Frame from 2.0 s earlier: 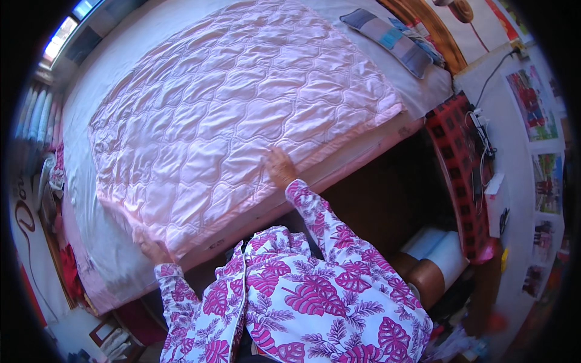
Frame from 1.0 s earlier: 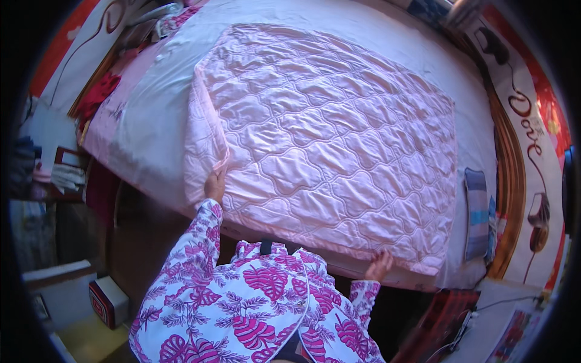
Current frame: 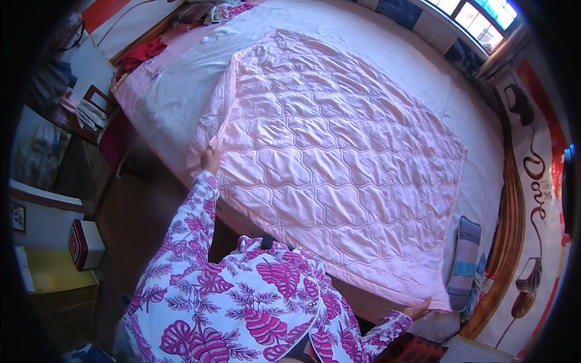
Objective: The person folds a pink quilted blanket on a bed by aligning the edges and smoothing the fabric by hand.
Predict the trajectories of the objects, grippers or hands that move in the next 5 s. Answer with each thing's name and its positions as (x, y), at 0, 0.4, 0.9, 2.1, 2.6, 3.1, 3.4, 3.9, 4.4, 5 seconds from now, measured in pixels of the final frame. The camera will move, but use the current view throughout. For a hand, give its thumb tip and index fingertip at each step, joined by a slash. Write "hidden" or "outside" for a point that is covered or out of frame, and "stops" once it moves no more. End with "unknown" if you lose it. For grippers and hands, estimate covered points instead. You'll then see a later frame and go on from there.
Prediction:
pink quilted blanket: (336, 163) (332, 159) (339, 163) (358, 168) (366, 168) (363, 160) (360, 159) stops
left hand: (217, 146)/(215, 147) (214, 136)/(212, 137) (198, 128)/(197, 132) (132, 104)/(131, 104) (276, 105)/(278, 94) (352, 194)/(353, 195) (349, 190)/(349, 191) (342, 189)/(346, 190) (341, 187)/(340, 192) (337, 189)/(341, 197)
right hand: (429, 298)/(430, 303) (414, 307)/(413, 311) (405, 303)/(405, 305) (416, 317)/(426, 316) (436, 241)/(445, 237) (363, 196)/(369, 185) (352, 201)/(362, 189) (342, 203)/(355, 189) (339, 206)/(349, 190) (343, 205)/(350, 196)

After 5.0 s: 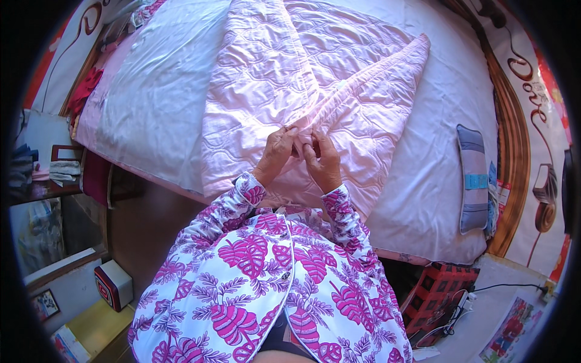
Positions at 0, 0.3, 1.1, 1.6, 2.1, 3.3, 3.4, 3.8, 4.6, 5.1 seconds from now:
pink quilted blanket: (305, 96) (306, 97) (306, 96) (307, 97) (305, 98) (323, 98) (324, 97) (291, 108) (290, 95) (303, 100)
left hand: (294, 130)/(303, 137) (295, 135)/(303, 140) (306, 142)/(304, 146) (310, 139)/(309, 139) (314, 147)/(311, 147) (276, 191)/(275, 183) (256, 179)/(256, 169) (124, 96)/(123, 94) (254, 203)/(238, 163) (266, 184)/(257, 151)
right hand: (309, 144)/(312, 132) (319, 143)/(318, 138) (314, 142)/(315, 129) (313, 145)/(318, 129) (305, 150)/(308, 139) (442, 88)/(453, 80) (459, 93)/(470, 88) (426, 168)/(458, 146) (247, 187)/(242, 178) (256, 184)/(251, 176)

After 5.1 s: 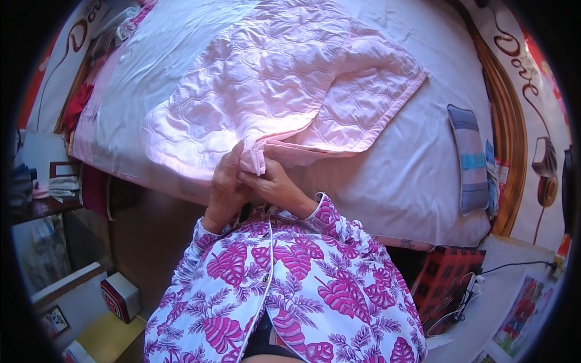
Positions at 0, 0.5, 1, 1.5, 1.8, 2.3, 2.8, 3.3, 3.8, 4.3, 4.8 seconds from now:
pink quilted blanket: (281, 89) (286, 90) (293, 86) (261, 89) (247, 97) (248, 100) (257, 87) (288, 96) (285, 97) (284, 104) (284, 104)
left hand: (252, 174)/(240, 142) (252, 160)/(252, 142) (219, 165)/(220, 152) (87, 183)/(64, 188) (60, 207)/(49, 200) (73, 221)/(72, 203) (85, 241)/(82, 231) (99, 211)/(90, 207) (100, 207)/(93, 201) (96, 208)/(92, 200) (101, 201)/(94, 197)
right hand: (241, 175)/(237, 168) (258, 171)/(255, 160) (335, 148)/(336, 137) (322, 122)/(319, 113) (301, 138)/(295, 126) (302, 98)/(295, 100) (314, 53)/(318, 52) (358, 113)/(361, 107) (370, 105)/(369, 104) (367, 133)/(371, 133) (376, 129)/(376, 131)

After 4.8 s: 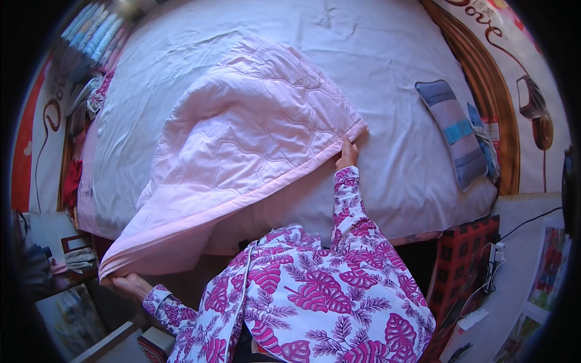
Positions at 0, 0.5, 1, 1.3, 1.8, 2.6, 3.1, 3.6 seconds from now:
pink quilted blanket: (243, 145) (237, 146) (179, 120) (200, 99) (224, 100) (246, 59) (289, 117) (278, 123)
left hand: (114, 269)/(107, 266) (123, 269)/(117, 263) (40, 248)/(43, 236) (30, 228)/(33, 216) (41, 178)/(50, 161) (66, 142)/(70, 134) (166, 200)/(169, 195) (153, 186)/(155, 183)
right hand: (344, 135)/(346, 137) (349, 115)/(352, 113) outside unknown

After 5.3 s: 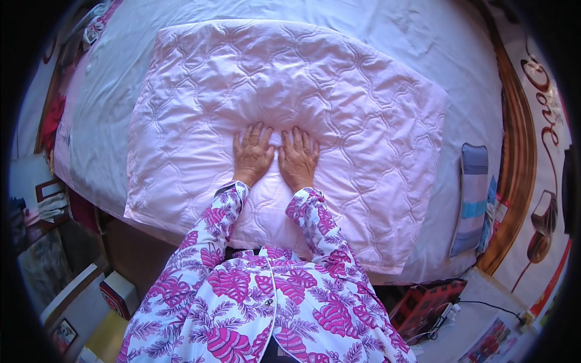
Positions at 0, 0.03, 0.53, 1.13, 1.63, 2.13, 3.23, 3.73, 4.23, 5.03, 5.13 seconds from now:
left hand: (271, 147)/(268, 129) (271, 147)/(268, 129) (270, 147)/(268, 129) (276, 153)/(274, 135) (286, 121)/(284, 98) (303, 57)/(294, 40) (261, 35)/(248, 25) (233, 41)/(225, 30) (196, 38)/(186, 28) (270, 118)/(262, 100) (254, 121)/(244, 103)
right hand: (281, 149)/(287, 132) (281, 149)/(286, 133) (394, 142)/(396, 135) (284, 90)/(287, 77) (286, 87)/(288, 72) (339, 62)/(347, 51) (412, 89)/(417, 84) (323, 59)/(324, 46) (326, 58)/(325, 46) (292, 119)/(296, 105) (309, 128)/(314, 113)

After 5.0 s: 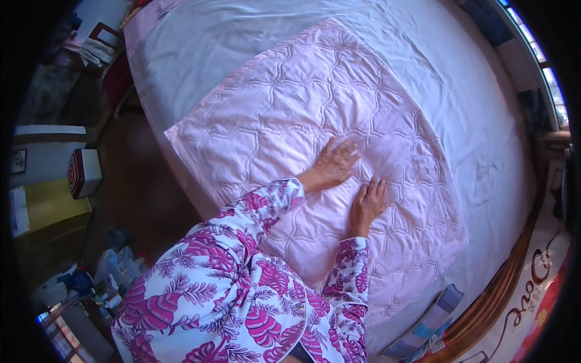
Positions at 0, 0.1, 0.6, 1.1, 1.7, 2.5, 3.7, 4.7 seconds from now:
left hand: (354, 172)/(359, 153) (342, 164)/(345, 143) (236, 122)/(230, 105) (239, 117)/(233, 102) (304, 212)/(314, 199) (296, 197)/(308, 185) (292, 211)/(305, 201) (287, 178)/(296, 164)
right hand: (366, 185)/(375, 177) (371, 201)/(381, 193) (386, 241)/(396, 237) (386, 229)/(396, 225) (324, 226)/(334, 220) (358, 256)/(368, 256) (348, 263)/(358, 262) (313, 257)/(318, 254)

